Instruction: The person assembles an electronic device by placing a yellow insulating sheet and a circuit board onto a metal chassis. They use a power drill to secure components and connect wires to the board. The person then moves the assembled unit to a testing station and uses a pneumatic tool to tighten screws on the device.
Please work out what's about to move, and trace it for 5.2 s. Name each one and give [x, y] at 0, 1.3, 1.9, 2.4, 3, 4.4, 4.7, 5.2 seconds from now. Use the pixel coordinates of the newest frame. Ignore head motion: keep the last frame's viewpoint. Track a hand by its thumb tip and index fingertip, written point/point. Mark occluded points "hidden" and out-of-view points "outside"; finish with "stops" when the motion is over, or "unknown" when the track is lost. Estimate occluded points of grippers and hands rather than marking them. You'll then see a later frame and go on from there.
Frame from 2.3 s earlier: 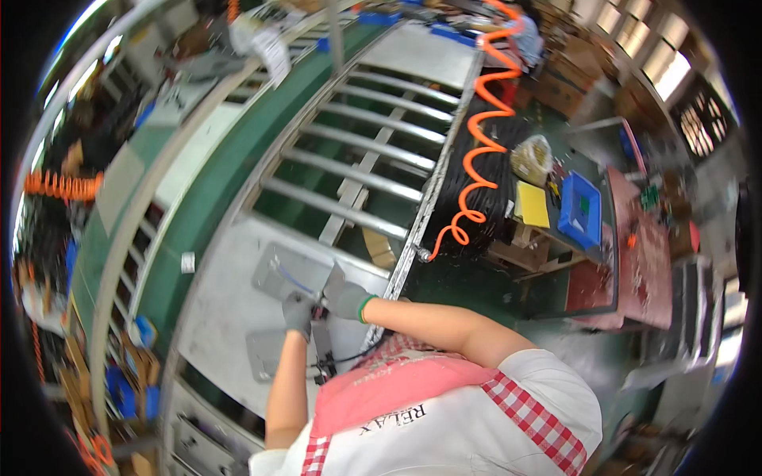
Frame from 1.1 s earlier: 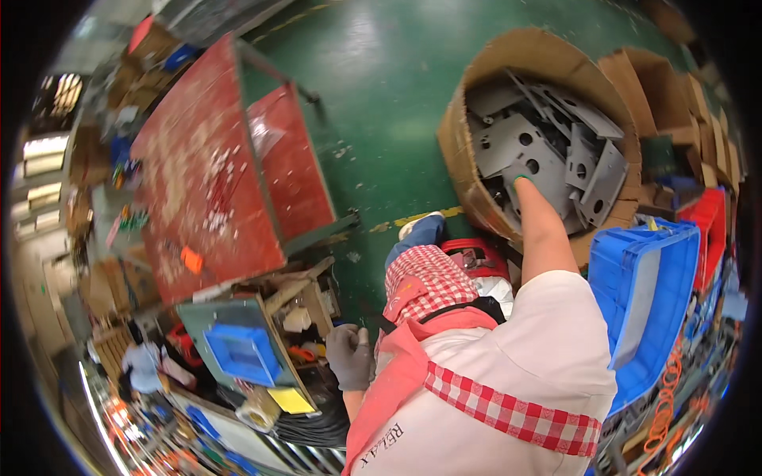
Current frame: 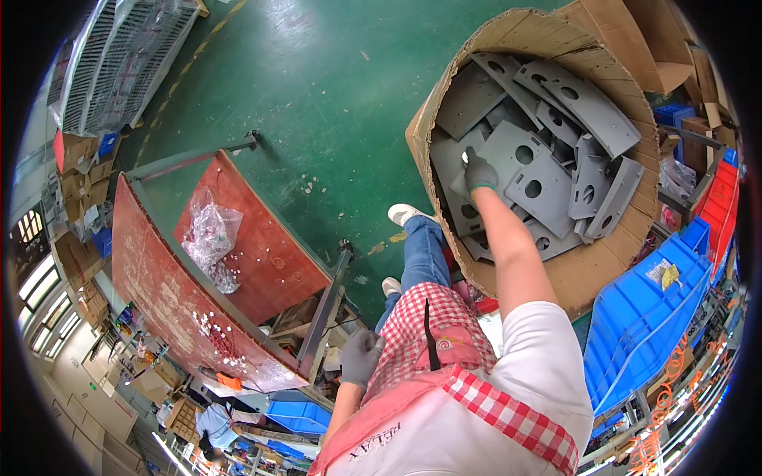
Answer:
gray metal chassis plate: hidden [244, 465] [323, 416] [319, 415] [321, 420] [311, 425] stops
gray metal chassis plate: hidden [274, 453] [267, 450] [294, 419] [287, 418] stops
yellow insulating sheet: [354, 432] [354, 432] [354, 432] [354, 432] [354, 432] [281, 421] [285, 413] [285, 412]
left hand: [382, 341]/[373, 346] [271, 474]/outside [321, 424]/[307, 419] [310, 423]/[307, 421] [336, 420]/[340, 421] [295, 423]/[295, 420] [296, 417]/[298, 415] [296, 416]/[298, 413]
right hand: [472, 163]/[471, 149] [268, 471]/[247, 449] [261, 463]/[262, 462] [253, 401]/[252, 396] [302, 420]/[297, 417] [266, 413]/[265, 408] [268, 399]/[265, 396] [268, 397]/[266, 392]

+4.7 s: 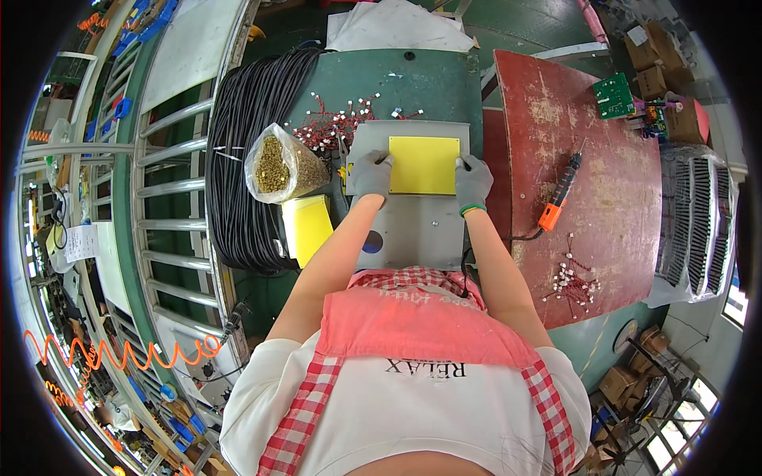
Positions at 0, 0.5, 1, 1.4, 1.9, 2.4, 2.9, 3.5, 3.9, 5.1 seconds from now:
yellow insulating sheet: [310, 227] [310, 227] [310, 227] [311, 228] [298, 224] [420, 241] stops
green circuit board with coil and wires: [614, 96] [614, 96] [614, 96] [614, 96] [614, 96] [614, 96] [614, 96] [614, 96] [614, 96] [445, 192]
left hand: [390, 158]/[384, 155] [390, 157]/[383, 152] [391, 156]/[384, 152] [327, 258]/[312, 227] [286, 239]/[284, 232] [388, 230]/[384, 224] [386, 229]/[381, 224] [362, 225]/[357, 219] [351, 237]/[349, 233] [364, 179]/[374, 176]
right hand: [461, 159]/[463, 155] [459, 158]/[462, 155] [461, 156]/[464, 152] [494, 202]/[493, 196] [481, 225]/[478, 218] [458, 226]/[461, 225] [454, 220]/[460, 217] [495, 212]/[489, 211] [659, 110]/[656, 107] [466, 235]/[490, 179]

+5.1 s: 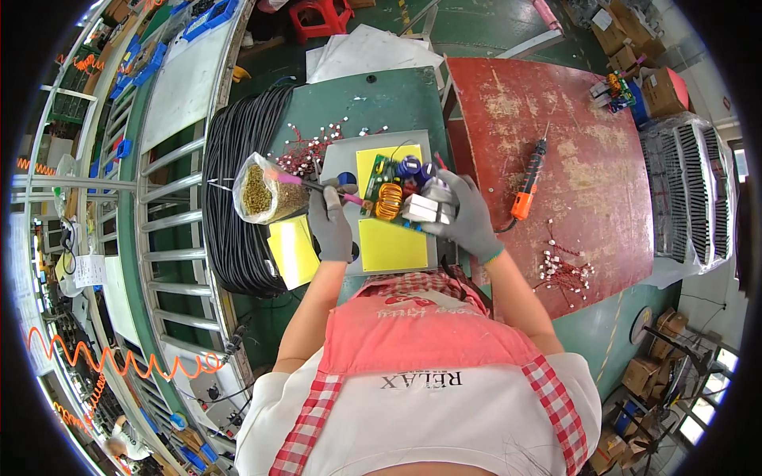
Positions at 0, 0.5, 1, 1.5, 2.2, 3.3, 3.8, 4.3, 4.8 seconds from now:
green circuit board with coil and wires: [407, 193] [390, 175] stops
green circuit board with coil and wires: [614, 93] [614, 93] [614, 93] [614, 93] [614, 93] [379, 263] [392, 252] [392, 243] [395, 244]
left hand: [327, 187]/[337, 185] [342, 184]/[348, 195] [364, 162]/[357, 170] [359, 163]/[350, 168] [264, 239]/[268, 239] [318, 262]/[329, 253] [326, 262]/[336, 256] [358, 262]/[358, 272] [370, 228]/[362, 235]
right hand: [429, 228]/[443, 172] [410, 196]/[414, 140] [413, 195]/[421, 165] [408, 195]/[417, 166] [629, 51]/[633, 52] [404, 326]/[393, 243] [408, 284]/[421, 241] [411, 260]/[416, 221] [411, 261]/[424, 232]

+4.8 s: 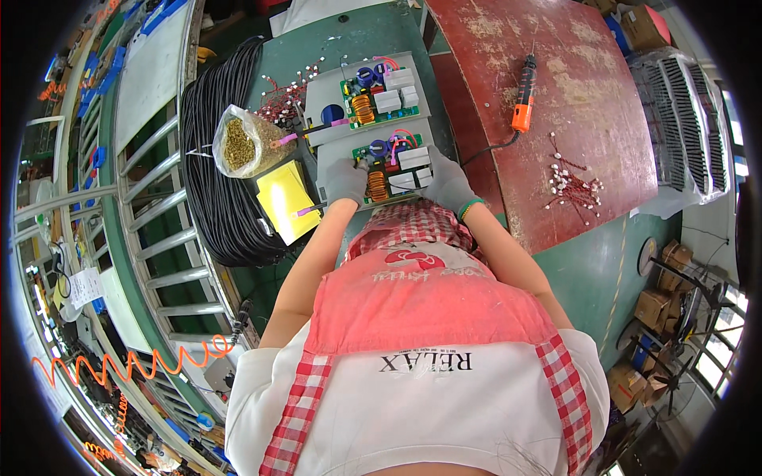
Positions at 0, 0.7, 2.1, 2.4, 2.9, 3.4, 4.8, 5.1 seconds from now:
orange and black electric screwdriver: [525, 95] [523, 97] [657, 217] [643, 289] [551, 274] [460, 121] [372, 99] [370, 100]
left hand: [364, 161]/[356, 171] [245, 145]/[240, 145] [271, 125]/[276, 122] [355, 150]/[373, 141] [352, 158]/[372, 166] [341, 166]/[348, 163] [376, 158]/[361, 159] [375, 158]/[360, 159]
right hand: [415, 187]/[423, 154] [532, 126]/[513, 102] [686, 230]/[674, 194] [677, 350]/[705, 304] [585, 344]/[640, 283] [421, 122]/[430, 77] [340, 114]/[339, 87] [338, 115]/[336, 89]

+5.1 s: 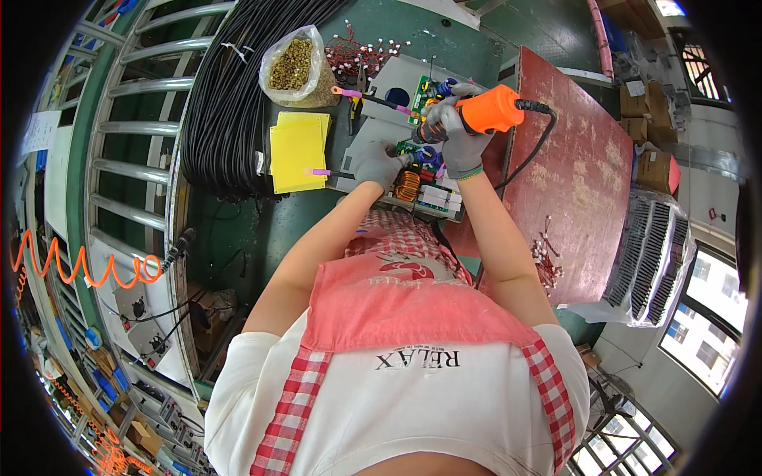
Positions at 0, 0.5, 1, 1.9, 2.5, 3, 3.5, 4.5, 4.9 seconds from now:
orange and black electric screwdriver: [468, 117] [438, 108] [409, 78] [449, 20] [426, 57] [425, 104] [408, 131] [437, 133] [442, 130]
large blue plastic crate: hidden hidden hidden [301, 454] [380, 462] [564, 404] [621, 194] [594, 145] [591, 147]
left hand: [408, 159]/[390, 150] [408, 157]/[391, 150] [411, 104]/[406, 75] [503, 56]/[485, 20] [458, 56]/[433, 24] [443, 112]/[432, 83] [437, 141]/[407, 116] [469, 151]/[438, 115] [418, 122]/[410, 111]
right hand: [441, 110]/[458, 90] [405, 114]/[414, 99] [391, 121]/[405, 88] [324, 446]/[319, 446] [375, 459]/[372, 452] [529, 420]/[532, 412] [617, 255]/[613, 251] [621, 213]/[628, 213] [422, 137]/[416, 107]

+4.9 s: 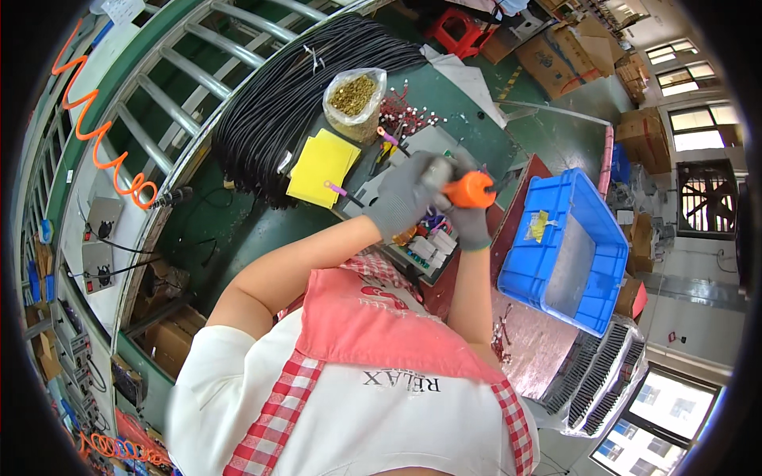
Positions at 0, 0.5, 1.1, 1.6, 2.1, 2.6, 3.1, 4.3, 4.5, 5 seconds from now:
orange and black electric screwdriver: [458, 189] [496, 203] [522, 356] [537, 354] [522, 323] [504, 299] [503, 286] [509, 281] [511, 274] [523, 337]
left hand: [447, 174]/[440, 166] [377, 205]/[385, 214] [425, 239]/[423, 254] [444, 266]/[445, 277] [420, 276]/[418, 285] [406, 254]/[407, 259] [421, 260]/[413, 260] [418, 241]/[419, 250] [418, 239]/[424, 246] [397, 249]/[404, 261]
right hand: [439, 191]/[443, 167] [475, 192]/[500, 176] [547, 390]/[577, 356] [559, 377]/[583, 348] [527, 323]/[541, 301] [496, 290]/[512, 276] [497, 278]/[501, 263] [448, 272]/[440, 255] [446, 269]/[435, 253] [525, 335]/[532, 312]

